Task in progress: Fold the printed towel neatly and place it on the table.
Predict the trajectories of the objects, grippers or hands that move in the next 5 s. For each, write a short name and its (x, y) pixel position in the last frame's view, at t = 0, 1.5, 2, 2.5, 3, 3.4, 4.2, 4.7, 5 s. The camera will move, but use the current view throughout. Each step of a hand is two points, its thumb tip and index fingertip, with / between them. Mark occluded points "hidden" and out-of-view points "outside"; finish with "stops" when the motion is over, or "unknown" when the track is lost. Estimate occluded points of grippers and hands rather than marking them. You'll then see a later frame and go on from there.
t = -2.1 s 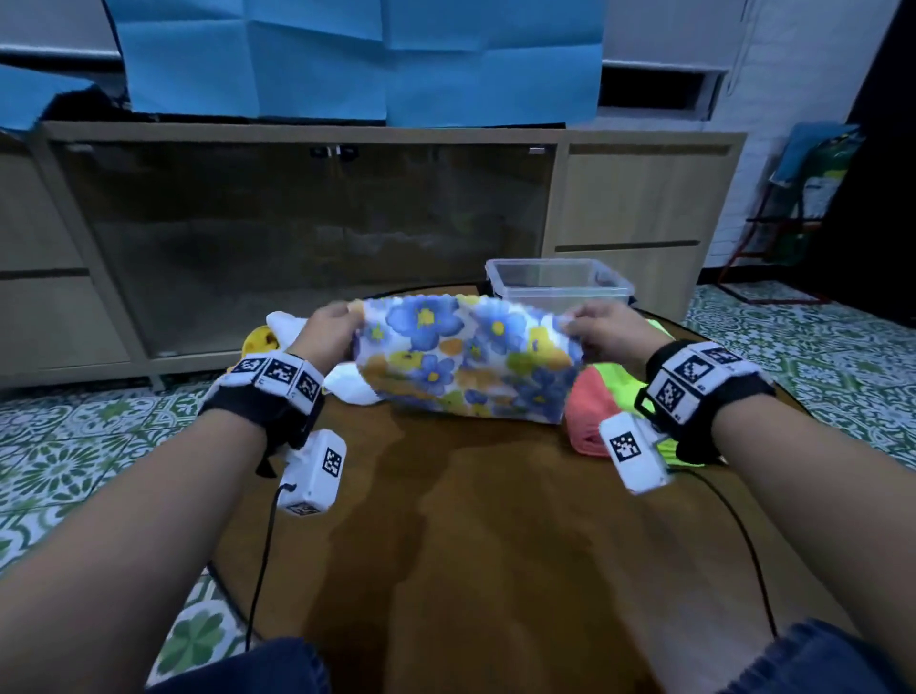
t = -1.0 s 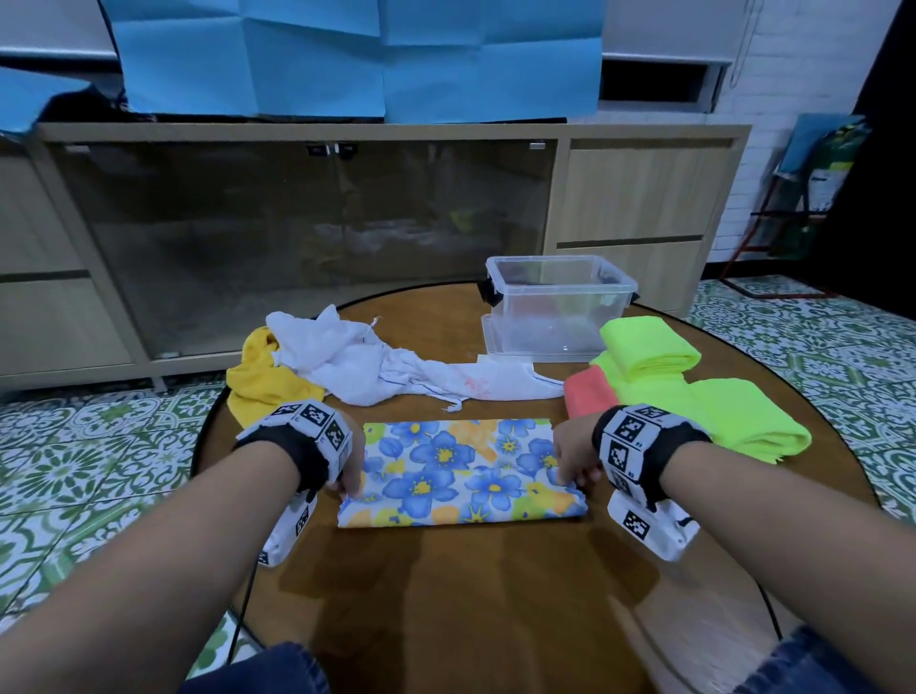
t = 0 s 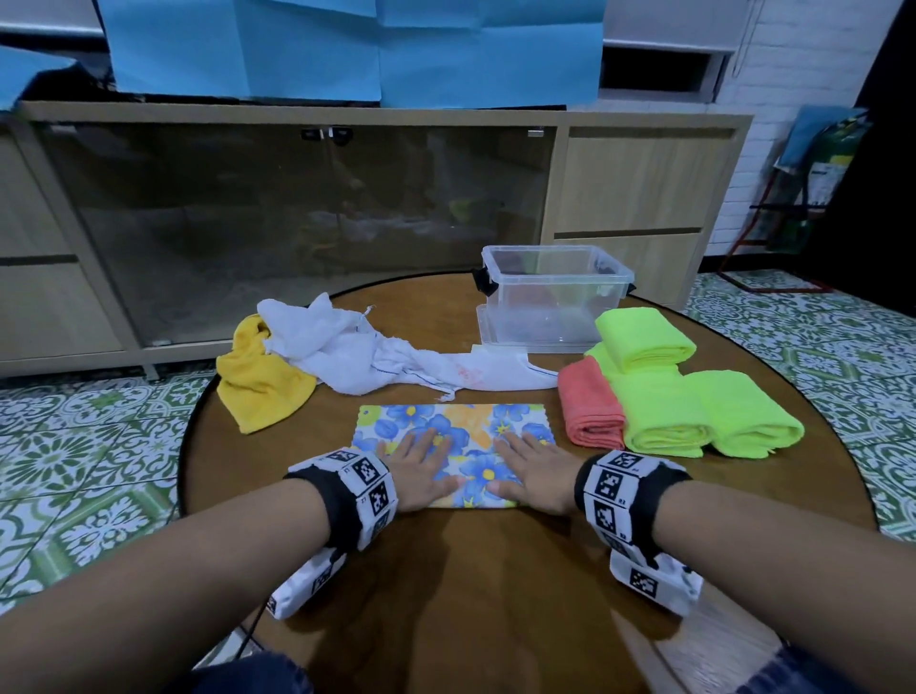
floral printed towel: (458, 451) (468, 443) (454, 428) (447, 444) (445, 448) (458, 443) (439, 438) (445, 413) (438, 439)
left hand: (463, 480)/(448, 438) (432, 455)/(457, 454) (365, 443)/(357, 437) (358, 420)/(342, 429) (342, 440)/(339, 430) (475, 460)/(469, 416) (357, 431)/(378, 419) (356, 392)/(340, 407) (352, 418)/(326, 431)
right hand: (489, 487)/(495, 439) (490, 448)/(502, 432) (543, 428)/(553, 429) (535, 424)/(543, 438) (551, 438)/(549, 439) (490, 467)/(487, 423) (506, 458)/(501, 429) (528, 395)/(532, 394) (513, 418)/(540, 426)

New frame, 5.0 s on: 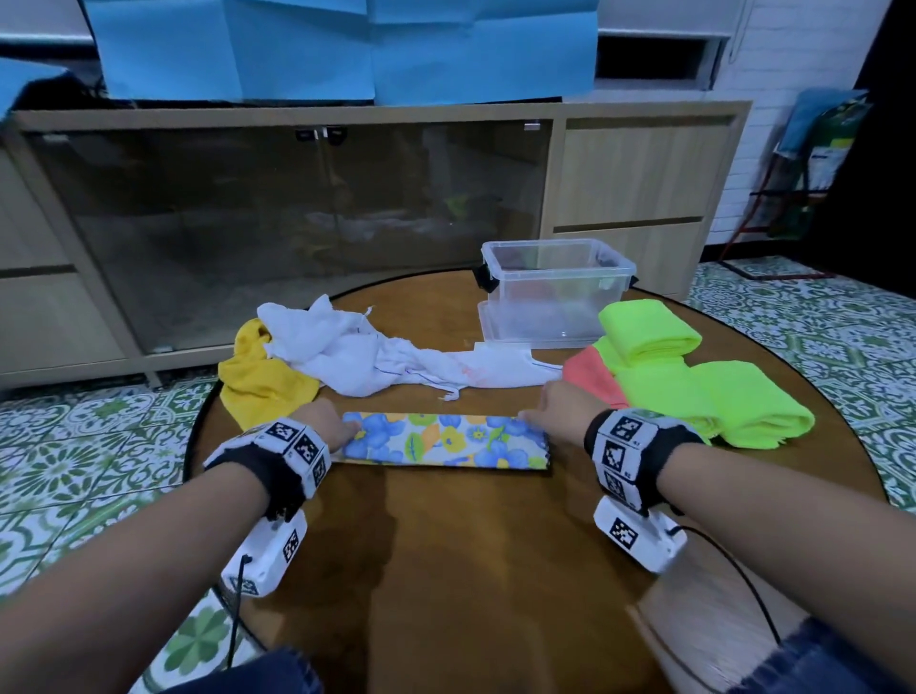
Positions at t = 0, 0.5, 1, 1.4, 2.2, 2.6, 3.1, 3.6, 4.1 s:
floral printed towel: (444, 439) (433, 441) (434, 441) (443, 442) (446, 427) (458, 391) (467, 352) (451, 442) (465, 451)
left hand: (356, 420)/(330, 434) (340, 436)/(327, 434) (354, 439)/(333, 437) (351, 425)/(353, 423) (366, 391)/(364, 392) (357, 352)/(366, 344) (349, 272)/(334, 295) (354, 389)/(360, 386) (435, 439)/(445, 428)
right hand: (518, 415)/(546, 423) (514, 463)/(512, 408) (533, 439)/(522, 423) (535, 415)/(544, 424) (545, 371)/(534, 372) (561, 321)/(547, 315) (613, 268)/(603, 270) (535, 374)/(525, 369) (512, 460)/(509, 439)

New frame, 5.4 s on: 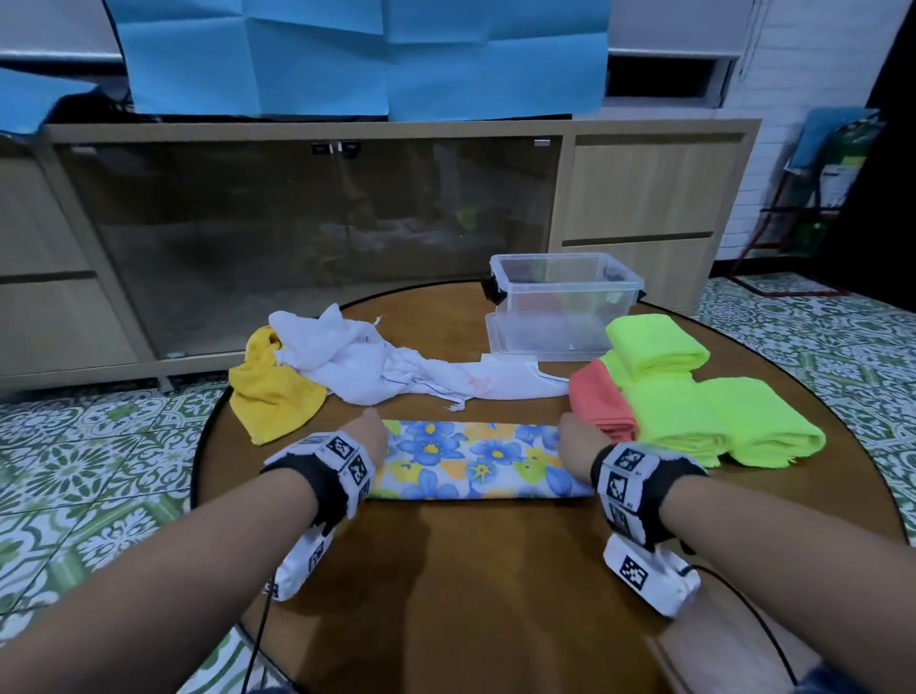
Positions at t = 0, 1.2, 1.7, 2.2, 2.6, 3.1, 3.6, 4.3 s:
floral printed towel: (475, 459) (447, 451) (448, 456) (450, 456) (459, 444) (474, 448) (464, 450) (447, 459)
left hand: (376, 443)/(377, 444) (370, 434)/(379, 430) (369, 456)/(370, 397) (362, 443)/(365, 409) (363, 423)/(376, 399) (454, 432)/(448, 397) (433, 453)/(417, 419) (409, 424)/(392, 422)
right hand: (566, 443)/(562, 447) (545, 429)/(521, 435) (532, 450)/(528, 435) (555, 455)/(535, 412) (563, 448)/(539, 409) (533, 435)/(519, 416) (498, 486)/(506, 437) (506, 449)/(496, 424)

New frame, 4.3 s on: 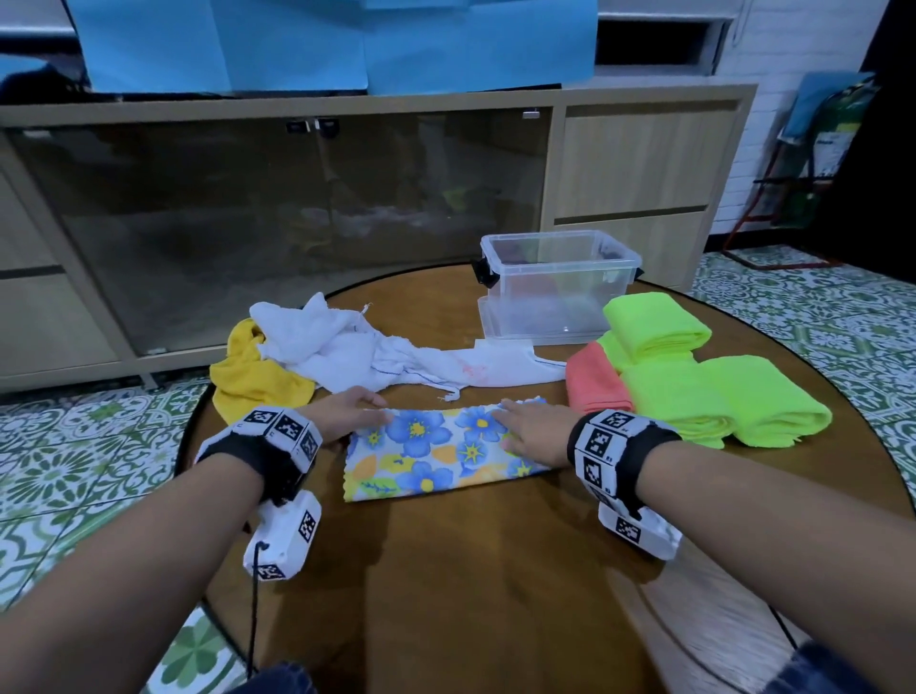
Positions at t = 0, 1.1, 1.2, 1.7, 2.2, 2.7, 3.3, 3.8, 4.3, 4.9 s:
floral printed towel: (444, 451) (449, 467) (450, 466) (454, 456) (453, 459) (440, 455) (450, 434) (427, 444) (424, 445) (471, 452)
left hand: (402, 417)/(385, 415) (371, 442)/(355, 449) (371, 441)/(354, 449) (375, 428)/(341, 435) (376, 428)/(350, 441) (363, 423)/(342, 446) (377, 437)/(356, 413) (354, 423)/(319, 386) (350, 396)/(323, 414) (467, 376)/(429, 353)
right hand: (504, 439)/(493, 412) (519, 398)/(522, 402) (525, 398)/(527, 403) (539, 386)/(537, 397) (554, 402)/(537, 384) (462, 468)/(471, 424) (389, 472)/(398, 427) (471, 462)/(483, 416) (477, 456)/(486, 405) (496, 415)/(489, 431)

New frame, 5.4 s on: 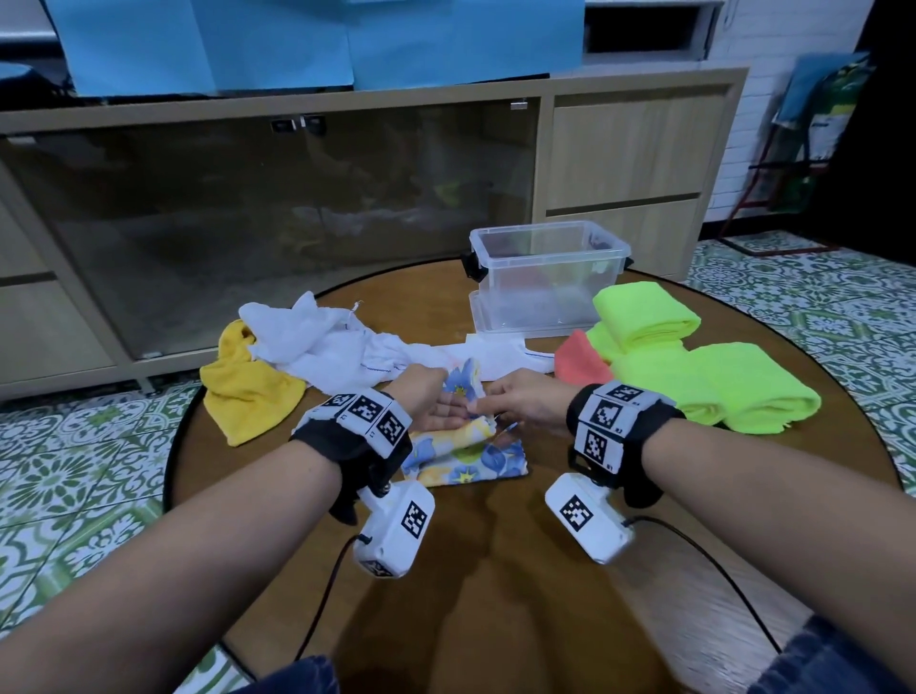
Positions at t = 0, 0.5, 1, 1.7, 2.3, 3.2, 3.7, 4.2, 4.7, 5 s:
floral printed towel: (465, 444) (467, 437) (476, 439) (467, 442) (454, 441) (508, 472) (571, 495) (611, 492) (624, 485) (624, 485)
white towel with dark stitched edge: (451, 356) (451, 356) (451, 356) (451, 356) (451, 356) (476, 403) (474, 406) (470, 410) (471, 401) (473, 398)
left hand: (445, 373)/(461, 395) (456, 428)/(439, 397) (470, 444)/(450, 406) (446, 438)/(433, 406) (414, 410)/(405, 400) (444, 409)/(432, 388) (443, 435)/(425, 411) (424, 440)/(411, 416) (432, 431)/(418, 410) (433, 435)/(420, 410)
right hand: (466, 409)/(484, 418) (487, 424)/(506, 415) (495, 438)/(503, 404) (483, 451)/(486, 410) (434, 472)/(428, 422) (501, 500)/(484, 448) (569, 514)/(569, 461) (575, 484)/(595, 450) (570, 393)/(555, 365) (596, 406)/(577, 385)

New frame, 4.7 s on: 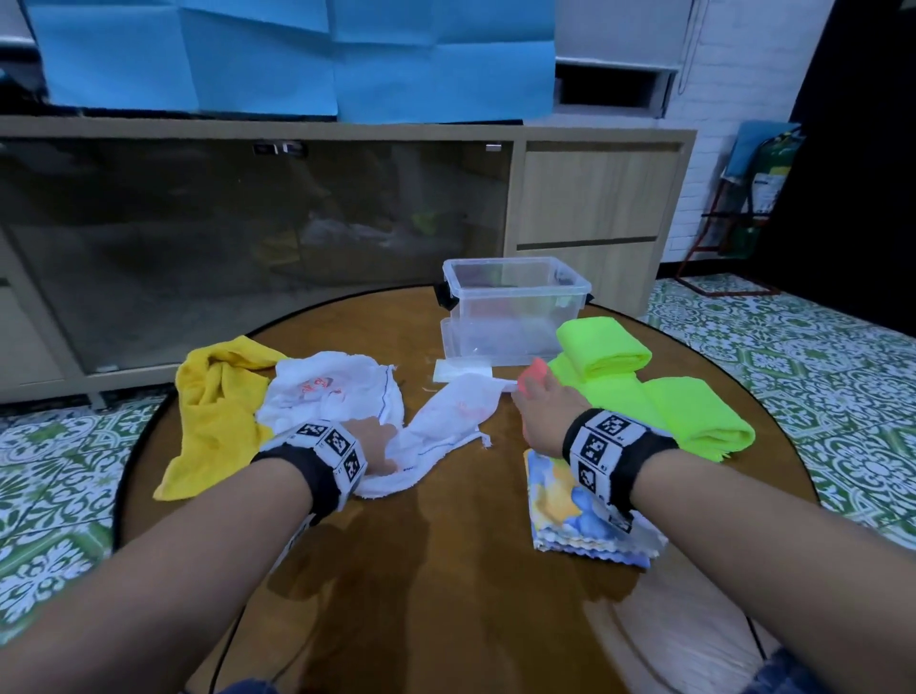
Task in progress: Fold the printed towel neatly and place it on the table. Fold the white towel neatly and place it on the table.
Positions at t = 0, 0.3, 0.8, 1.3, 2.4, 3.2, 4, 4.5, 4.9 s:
floral printed towel: (580, 512) (580, 512) (580, 512) (564, 530) (615, 398) (610, 404) (639, 391) stops
white towel with dark stitched edge: (437, 426) (441, 426) (437, 424) (435, 419) (443, 417) (441, 417) (413, 415) (436, 459) (450, 460)
left hand: (399, 455)/(386, 434) (399, 459)/(388, 434) (401, 450)/(385, 435) (379, 439)/(377, 430) (394, 441)/(381, 425) (394, 443)/(383, 427) (389, 399)/(374, 397) (391, 411)/(382, 410) (392, 405)/(379, 419)
right hand: (532, 421)/(520, 393) (556, 434)/(539, 413) (536, 411)/(527, 392) (499, 513)/(536, 497) (637, 383)/(662, 390) (588, 403)/(624, 379) (448, 393)/(465, 401) (429, 418)/(425, 399) (481, 399)/(474, 400)

